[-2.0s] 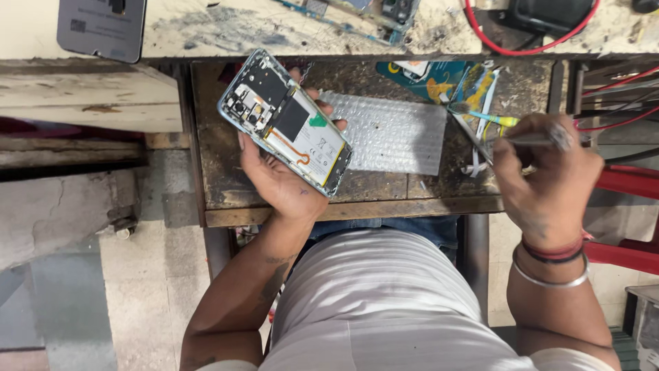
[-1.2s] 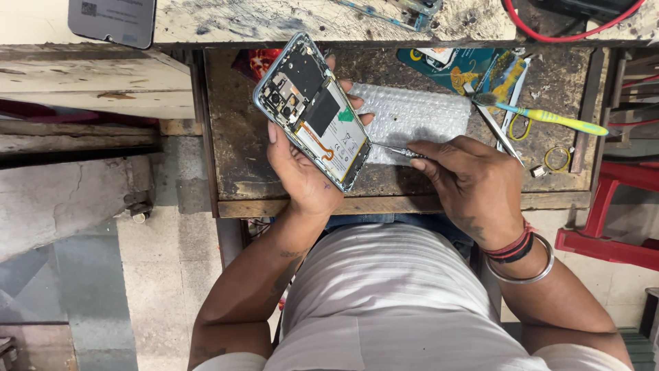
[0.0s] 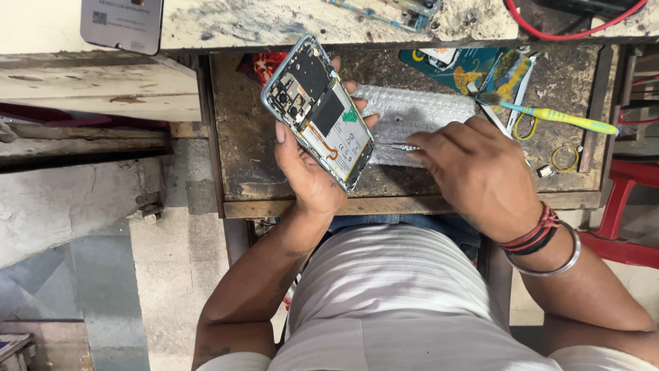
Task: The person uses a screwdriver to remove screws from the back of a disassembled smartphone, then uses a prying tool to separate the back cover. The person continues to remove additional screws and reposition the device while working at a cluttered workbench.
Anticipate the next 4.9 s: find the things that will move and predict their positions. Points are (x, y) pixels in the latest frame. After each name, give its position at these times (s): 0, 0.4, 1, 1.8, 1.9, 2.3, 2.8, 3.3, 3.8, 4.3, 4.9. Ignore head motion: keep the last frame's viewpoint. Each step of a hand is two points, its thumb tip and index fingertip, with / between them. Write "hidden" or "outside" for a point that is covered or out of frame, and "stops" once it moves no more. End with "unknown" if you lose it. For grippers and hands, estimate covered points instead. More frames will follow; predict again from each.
silver precision screwdriver: (415, 148) (419, 149) (413, 147) (432, 141) (434, 134) hidden hidden hidden hidden hidden hidden
left hand: (273, 124)/(323, 69) (272, 124)/(324, 70) (270, 125)/(322, 72) (267, 123)/(318, 72) (268, 124)/(319, 72) (268, 123)/(316, 70) (274, 121)/(321, 65) (275, 121)/(320, 65) (280, 121)/(330, 67) (287, 121)/(336, 74) (286, 123)/(334, 75)
right hand: (421, 163)/(412, 143) (416, 161)/(414, 141) (426, 161)/(413, 145) (437, 150)/(430, 135) (437, 143)/(435, 129) (383, 151)/(387, 140) (376, 149)/(384, 140) (377, 148)/(382, 138) (383, 150)/(388, 139) (384, 154)/(389, 142) (397, 152)/(400, 140)

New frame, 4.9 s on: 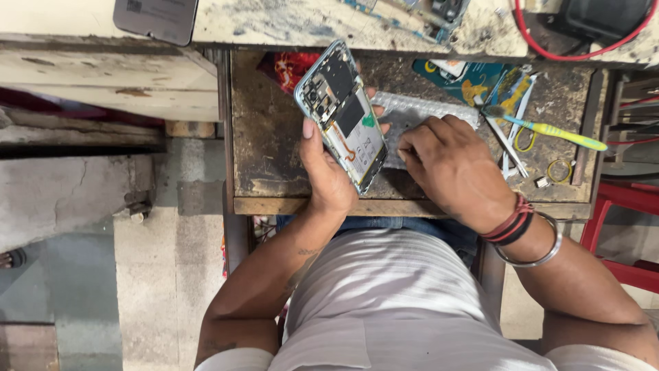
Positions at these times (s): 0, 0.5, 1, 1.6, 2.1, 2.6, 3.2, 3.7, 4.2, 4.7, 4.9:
opened light-blue smartphone: (341, 115) (340, 119) (343, 121) (358, 135) (363, 140) (364, 141) (350, 141) (345, 144) (338, 143) (327, 143) (324, 144)
left hand: (301, 123)/(348, 80) (302, 122)/(348, 81) (301, 122)/(349, 73) (377, 133)/(375, 91) (383, 142)/(383, 108) (383, 144)/(388, 118) (362, 142)/(359, 114) (355, 147)/(348, 113) (348, 147)/(338, 112) (331, 146)/(315, 111) (327, 146)/(311, 110)

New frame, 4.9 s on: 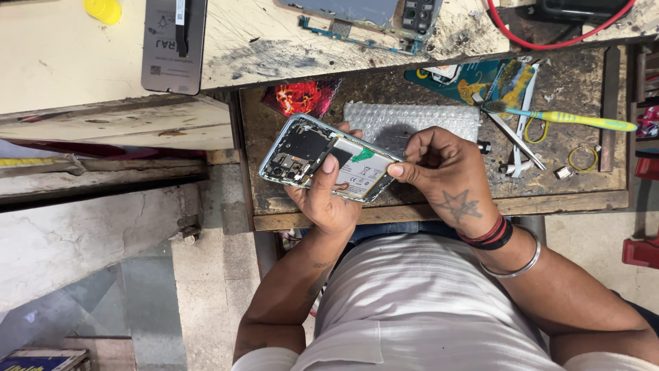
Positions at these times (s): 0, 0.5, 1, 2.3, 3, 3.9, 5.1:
opened light-blue smartphone: (331, 159) (329, 160) (324, 158) (326, 143) stops
silver precision screwdriver: (441, 142) (441, 142) (441, 142) (424, 173) (427, 174) (419, 172) (426, 170)
left hand: (332, 161)/(314, 130) (330, 162)/(309, 133) (323, 160)/(301, 132) (315, 151)/(320, 107) (317, 151)/(321, 108) (323, 150)/(325, 108) (267, 164)/(315, 109)
right hand: (391, 169)/(407, 156) (389, 169)/(404, 157) (388, 166)/(401, 155) (429, 184)/(424, 166) (430, 184)/(424, 168) (425, 190)/(430, 171) (441, 190)/(416, 166)

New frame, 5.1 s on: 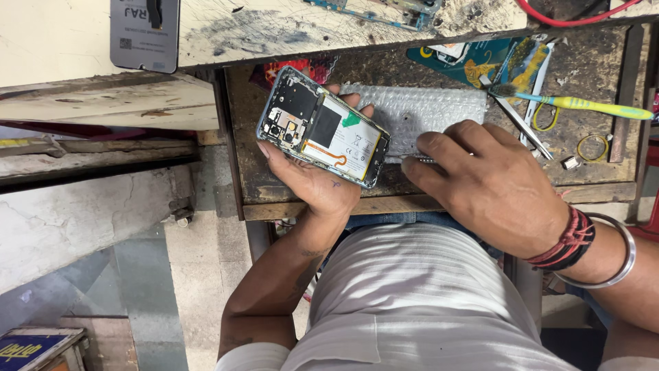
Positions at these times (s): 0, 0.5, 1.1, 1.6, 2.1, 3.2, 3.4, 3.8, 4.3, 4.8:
opened light-blue smartphone: (323, 127) (324, 126) (323, 127) (322, 126) (321, 127) (332, 126) (345, 127) (350, 134) (361, 137) (364, 139)
silver precision screwdriver: (427, 160) (432, 158) (442, 144) (447, 121) stops
thin prying tool with white grip: hidden hidden hidden hidden hidden hidden (449, 119) (424, 131) (431, 126) (437, 127)
left hand: (257, 149)/(309, 90) (257, 150)/(308, 91) (257, 147)/(308, 90) (257, 147)/(305, 88) (254, 148)/(303, 89) (270, 137)/(317, 79) (276, 133)/(336, 76) (345, 124)/(356, 97) (358, 129)/(363, 112) (364, 136)/(369, 114)
right hand: (441, 180)/(416, 154) (440, 180)/(418, 154) (458, 157)/(441, 140) (409, 159)/(411, 142) (395, 168)/(395, 158) unknown

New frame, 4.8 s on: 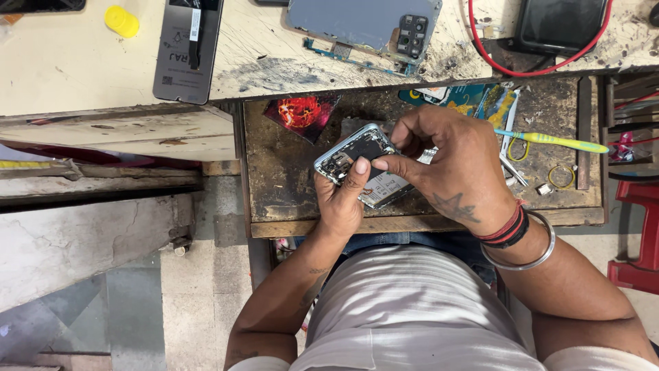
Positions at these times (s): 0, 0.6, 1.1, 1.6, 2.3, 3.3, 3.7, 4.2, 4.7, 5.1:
opened light-blue smartphone: (362, 165) (364, 167) (348, 164) (344, 167) (335, 165) (329, 165) (327, 165) stops
left hand: (363, 163)/(367, 144) (362, 164)/(368, 146) (335, 157)/(338, 141) (325, 162)/(321, 148) (314, 160)/(321, 144) (300, 162)/(304, 141) (296, 162)/(299, 141) (293, 160)/(299, 136) (300, 163)/(299, 140) (297, 165)/(299, 142)
right hand: (378, 162)/(401, 140) (377, 166)/(404, 145) (386, 196)/(412, 170) (385, 191)/(413, 178) (383, 182)/(405, 177) (384, 175)/(400, 171) (382, 175)/(399, 170) (382, 172)/(398, 165) stops

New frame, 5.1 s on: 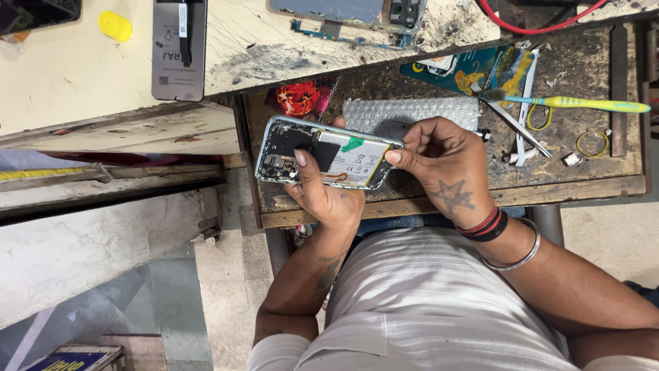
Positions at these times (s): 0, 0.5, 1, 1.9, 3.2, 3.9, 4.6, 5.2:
opened light-blue smartphone: (327, 153) (331, 157) (327, 160) (329, 159) (414, 167) (440, 155) (446, 150) (431, 157)
thin prying tool with white grip: hidden hidden hidden hidden (523, 127) (514, 147) hidden hidden
left hand: (300, 154)/(301, 130) (304, 159)/(299, 132) (299, 161)/(299, 132) (291, 165)/(299, 124) (403, 164)/(443, 149) (433, 187)/(463, 129) (437, 183)/(469, 121) (441, 199)/(469, 111)
right hand: (390, 153)/(405, 144) (393, 156)/(408, 142) (390, 158)/(404, 148) (384, 170)/(400, 148) (465, 145)/(477, 113) (482, 154)/(502, 136) (497, 153)/(493, 148) (480, 168)/(459, 151)

